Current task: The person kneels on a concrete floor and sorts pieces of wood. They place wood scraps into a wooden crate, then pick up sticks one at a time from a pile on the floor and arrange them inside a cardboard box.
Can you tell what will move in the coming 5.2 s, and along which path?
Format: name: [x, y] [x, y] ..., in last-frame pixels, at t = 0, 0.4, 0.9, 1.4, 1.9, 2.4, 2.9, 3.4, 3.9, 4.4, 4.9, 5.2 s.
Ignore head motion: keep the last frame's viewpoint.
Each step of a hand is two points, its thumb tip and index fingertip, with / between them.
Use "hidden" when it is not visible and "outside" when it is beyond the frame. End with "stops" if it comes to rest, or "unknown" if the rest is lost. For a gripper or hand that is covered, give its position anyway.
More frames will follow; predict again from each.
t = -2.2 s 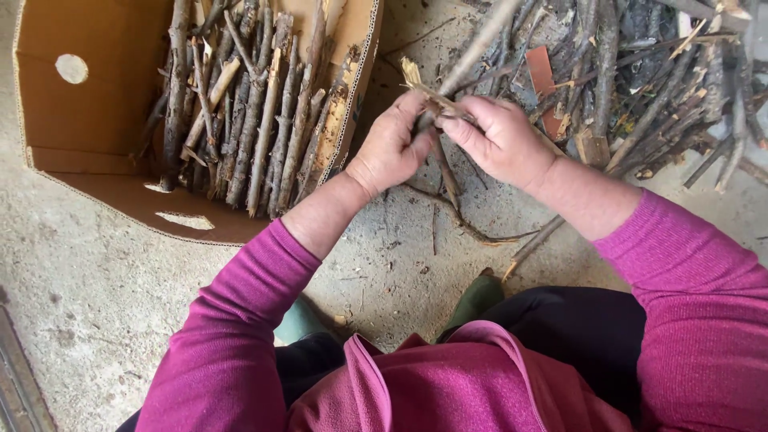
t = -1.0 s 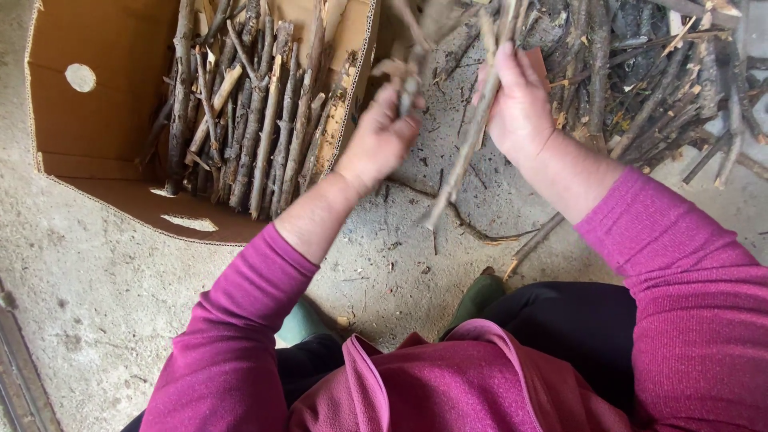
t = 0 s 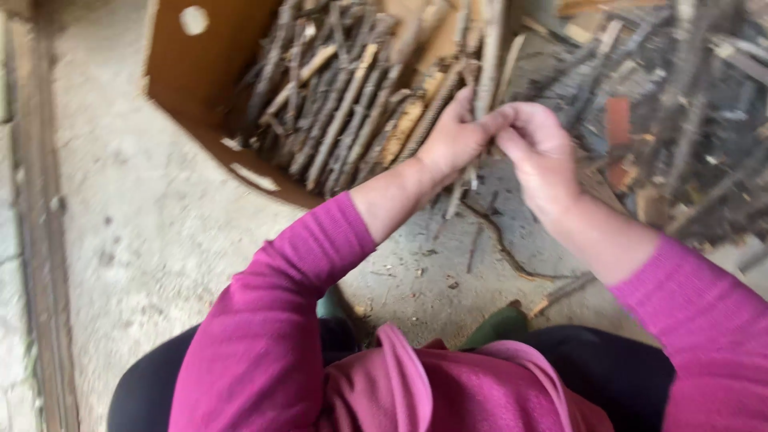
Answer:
bunch of thin sticks: [486, 90] [363, 77] [241, 64] [251, 47] stops
crooked brown stick: [494, 234] [494, 234] [494, 234] [494, 234] [491, 215] [566, 180] [350, 97] [364, 80] [374, 45] stops
straight dark grey stick: [576, 284] [576, 284] [576, 284] [576, 284] [576, 284] [576, 284] [576, 284] [576, 284] [576, 284] [651, 238] [645, 132] [387, 59]
left hand: [507, 107]/[500, 89] [330, 36]/[319, 31] [251, 77]/[211, 38] [461, 33]/[459, 26] [461, 207]/[477, 189] [482, 198]/[487, 194] [342, 108]/[351, 101] [351, 116]/[351, 102] [469, 81]/[466, 76] [519, 170]/[522, 163] [544, 200]/[554, 160] [366, 99]/[372, 81]
right hand: [501, 130]/[505, 109] [496, 165]/[493, 155] [524, 176]/[518, 170] [558, 218]/[557, 205] [594, 237]/[595, 230] [737, 153]/[738, 146] [674, 169]/[678, 167] [639, 172]/[643, 169] [675, 229]/[673, 244] [589, 244]/[592, 247] [598, 147]/[599, 140] [524, 162]/[519, 150]

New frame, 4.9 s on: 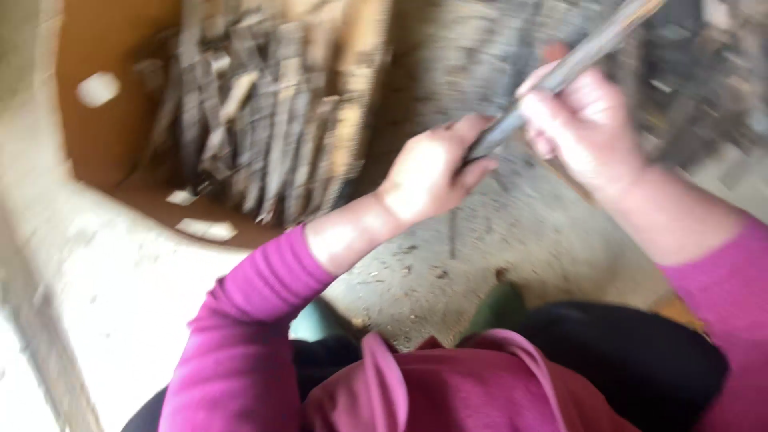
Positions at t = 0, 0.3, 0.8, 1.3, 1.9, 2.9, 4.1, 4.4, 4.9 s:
straight dark grey stick: [552, 82] [286, 65] [248, 83] [248, 68] stops
thick grey-brown stick: [615, 42] [615, 42] [615, 42] [615, 42] [569, 88] [289, 43] hidden hidden outside
forked grey branch: hidden hidden hidden hidden [525, 69] [536, 22] stops
left hand: [489, 168]/[487, 124] [287, 109]/[287, 89] [242, 137]/[227, 121] [361, 93]/[357, 82] [433, 138]/[432, 124] [340, 69]/[343, 77] [367, 73]/[356, 62] [336, 33]/[331, 24] [348, 35]/outside
right hand: [528, 98]/[528, 90] [462, 132]/[455, 120] [454, 156]/[447, 154] [637, 35]/[648, 24] [521, 121]/[526, 114] [475, 158]/[479, 137] [555, 65]/[567, 60] [556, 86]/[570, 73] [540, 114]/[547, 97]

